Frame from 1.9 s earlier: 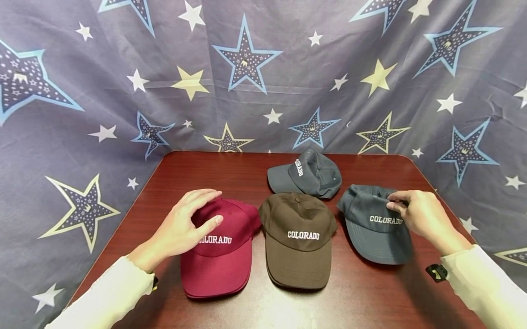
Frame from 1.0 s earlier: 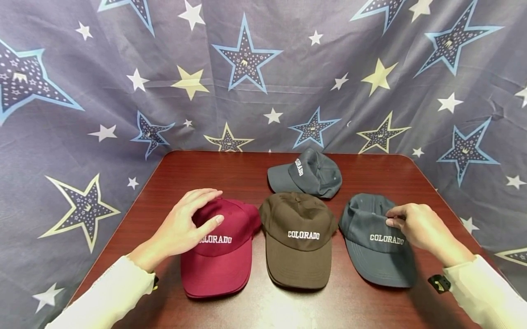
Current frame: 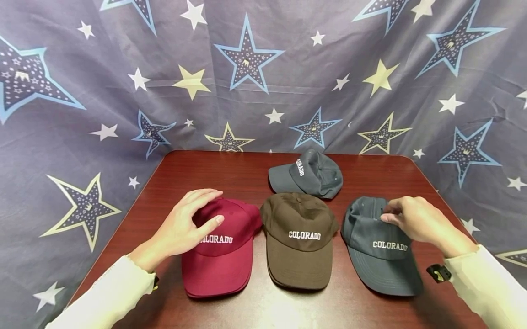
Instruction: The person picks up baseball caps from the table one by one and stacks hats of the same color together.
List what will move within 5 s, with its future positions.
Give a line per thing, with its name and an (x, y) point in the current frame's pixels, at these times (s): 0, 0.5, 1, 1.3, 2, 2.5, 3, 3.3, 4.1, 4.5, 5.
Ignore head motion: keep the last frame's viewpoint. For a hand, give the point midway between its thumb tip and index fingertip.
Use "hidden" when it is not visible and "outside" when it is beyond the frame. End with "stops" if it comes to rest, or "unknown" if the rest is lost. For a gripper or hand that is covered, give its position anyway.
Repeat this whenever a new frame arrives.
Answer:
gray-blue Colorado baseball cap: (309, 175) (309, 175) (309, 175) (309, 175) (309, 175) (309, 175) (301, 174) (303, 173) (307, 159) (319, 160) (333, 171)
right hand: (372, 217) (345, 192) (326, 179) (318, 173) (307, 166) (302, 171) (301, 174) (306, 170) (319, 156) (332, 153) (347, 155)

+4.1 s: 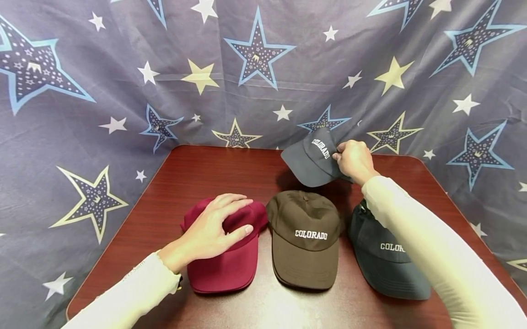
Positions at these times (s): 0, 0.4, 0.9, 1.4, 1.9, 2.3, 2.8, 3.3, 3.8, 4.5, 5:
gray-blue Colorado baseball cap: (317, 158) (330, 159) (344, 170) (361, 182) (380, 197) (391, 206) (399, 215) (395, 224) (392, 225) (390, 235) (388, 234)
right hand: (328, 154) (342, 152) (358, 155) (376, 161) (392, 175) (405, 184) (413, 193) (413, 207) (407, 211) (400, 220) (396, 219)

